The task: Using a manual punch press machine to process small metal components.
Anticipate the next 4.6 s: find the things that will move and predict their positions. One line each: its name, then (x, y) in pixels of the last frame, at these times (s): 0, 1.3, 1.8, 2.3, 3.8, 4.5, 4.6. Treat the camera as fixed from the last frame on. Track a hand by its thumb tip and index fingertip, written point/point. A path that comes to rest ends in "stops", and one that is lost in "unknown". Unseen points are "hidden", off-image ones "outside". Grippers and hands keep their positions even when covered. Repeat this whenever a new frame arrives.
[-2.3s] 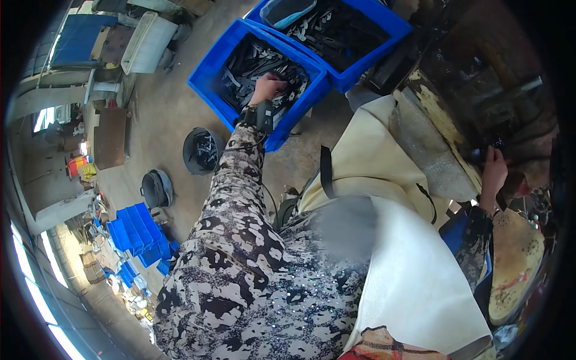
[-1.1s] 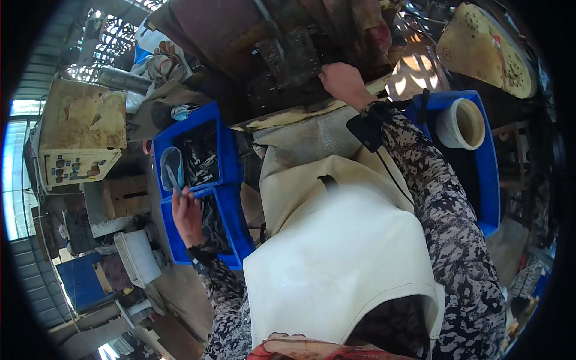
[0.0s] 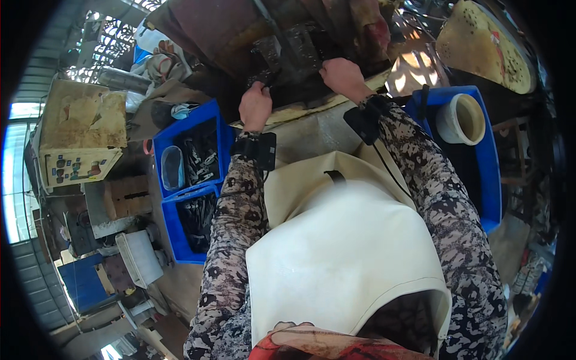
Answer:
flat dark metal blade blank: (269, 78) (271, 82) (312, 68) (355, 80) (393, 102) (289, 46) (274, 49)
left hand: (266, 89)/(264, 87) (271, 92)/(264, 87) (318, 73)/(316, 71) (345, 99)/(350, 90) (378, 122)/(370, 93) (277, 70)/(279, 62) (264, 71)/(267, 65)
right hand: (322, 73)/(328, 72) (324, 73)/(330, 72) (322, 74)/(322, 72) (297, 67)/(285, 69) (348, 80)/(340, 82) (313, 67)/(317, 66) (315, 67)/(321, 66)

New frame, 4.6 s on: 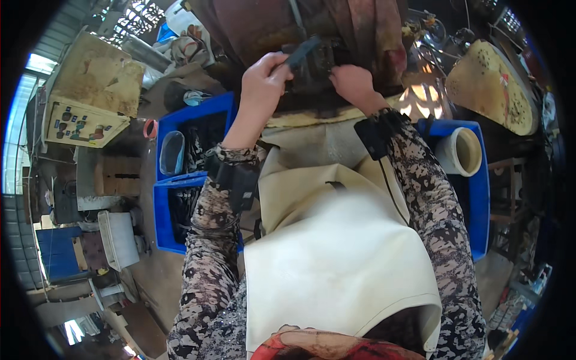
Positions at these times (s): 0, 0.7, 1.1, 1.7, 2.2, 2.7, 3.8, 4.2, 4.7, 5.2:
flat dark metal blade blank: (301, 52) (273, 82) (272, 84) (273, 89) stops
hinged metal fixture with lever handle: (301, 31) (284, 32) hidden hidden hidden hidden hidden hidden hidden hidden
left hand: (288, 69)/(291, 65) (267, 96)/(266, 93) (273, 102)/(275, 87) (275, 104)/(281, 97) (277, 105)/(283, 100) (277, 102)/(282, 98) (281, 104)/(280, 103) stops
right hand: (332, 79)/(337, 80) (294, 1)/(307, 2) (285, 6)/(295, 3) (286, 5)/(293, 6) stops

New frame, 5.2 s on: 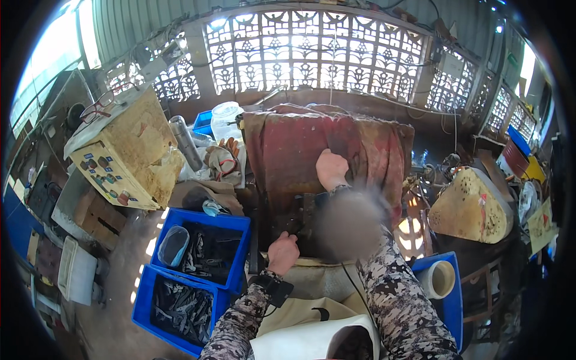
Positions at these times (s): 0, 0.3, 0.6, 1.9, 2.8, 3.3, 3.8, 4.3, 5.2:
flat dark metal blade blank: (292, 229) (290, 230) (290, 230) (288, 230) (286, 227) hidden hidden hidden (312, 226)
hinged metal fixture with lever handle: hidden hidden hidden hidden hidden hidden (329, 258) (332, 270) (332, 270)
left hand: (294, 244)/(294, 244) (294, 245)/(294, 244) (292, 244)/(295, 242) (288, 243)/(290, 237) (287, 242)/(288, 231) (285, 230)/(287, 210) (294, 232)/(294, 230) (295, 235)/(293, 235) (301, 229)/(310, 222)
right hand: (325, 157)/(327, 159) (326, 158)/(327, 159) (326, 158)/(326, 159) (318, 158)/(319, 158) (323, 159)/(322, 160) (325, 256)/(330, 254) (324, 285)/(329, 282) (330, 260)/(337, 254) (358, 233)/(363, 235)

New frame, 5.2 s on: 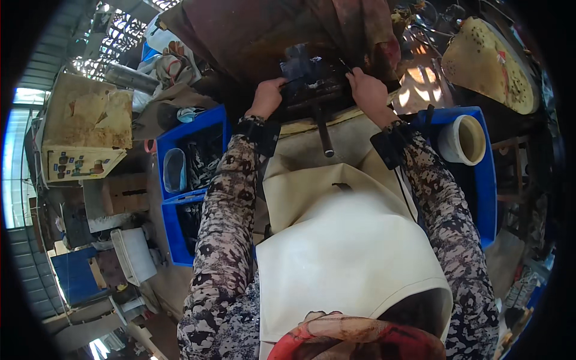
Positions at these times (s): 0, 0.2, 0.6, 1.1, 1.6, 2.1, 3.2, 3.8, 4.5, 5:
flat dark metal blade blank: hidden hidden hidden hidden (299, 50) (271, 9) (265, 95) (275, 99) (182, 166) (191, 159)
hinged metal fixture with lever handle: (321, 126) (321, 126) (321, 126) (322, 124) (301, 67) (280, 43) (287, 37) stops
thin metal pick tool: (346, 66) (352, 58) hidden hidden hidden (340, 65) hidden hidden hidden (358, 63)
left hand: (279, 90)/(287, 79) (289, 87)/(302, 78) (285, 100)/(299, 88) (321, 151)/(336, 138) (303, 62)/(298, 49) (278, 15)/(271, 5) (270, 103)/(265, 94) (274, 106)/(272, 103) (188, 178)/(185, 173) (197, 168)/(196, 166)
right hand: (348, 75)/(356, 78) (354, 68)/(362, 72) (358, 91)/(363, 94) (350, 78)/(356, 81) (350, 77)/(356, 81) (347, 80)/(351, 83) (357, 75)/(363, 78) (352, 79)/(358, 81) (357, 70)/(365, 72) (359, 73)/(368, 73)

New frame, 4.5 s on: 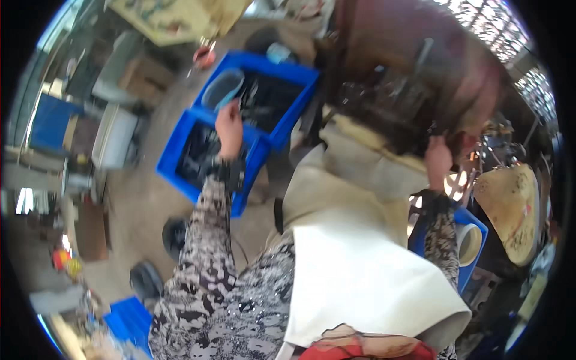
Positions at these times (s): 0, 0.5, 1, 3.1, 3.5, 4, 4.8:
flat dark metal blade blank: hidden hidden hidden (269, 87) (352, 83) (350, 81) (351, 98)
left hand: (238, 110)/(239, 104) (245, 109)/(245, 106) (280, 102)/(282, 88) (267, 79)/(273, 77) (347, 87)/(355, 78) (346, 84)/(350, 83) (346, 101)/(349, 101)

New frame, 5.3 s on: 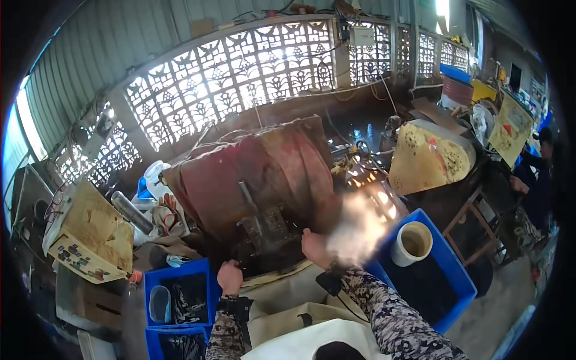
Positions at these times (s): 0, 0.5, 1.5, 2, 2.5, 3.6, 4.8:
flat dark metal blade blank: (238, 262) (234, 260) (231, 258) (234, 166) (232, 168) (234, 169) (237, 168)
left hand: (235, 267)/(237, 264) (233, 264)/(235, 261) (230, 261)/(231, 257) (250, 179)/(241, 171) stops

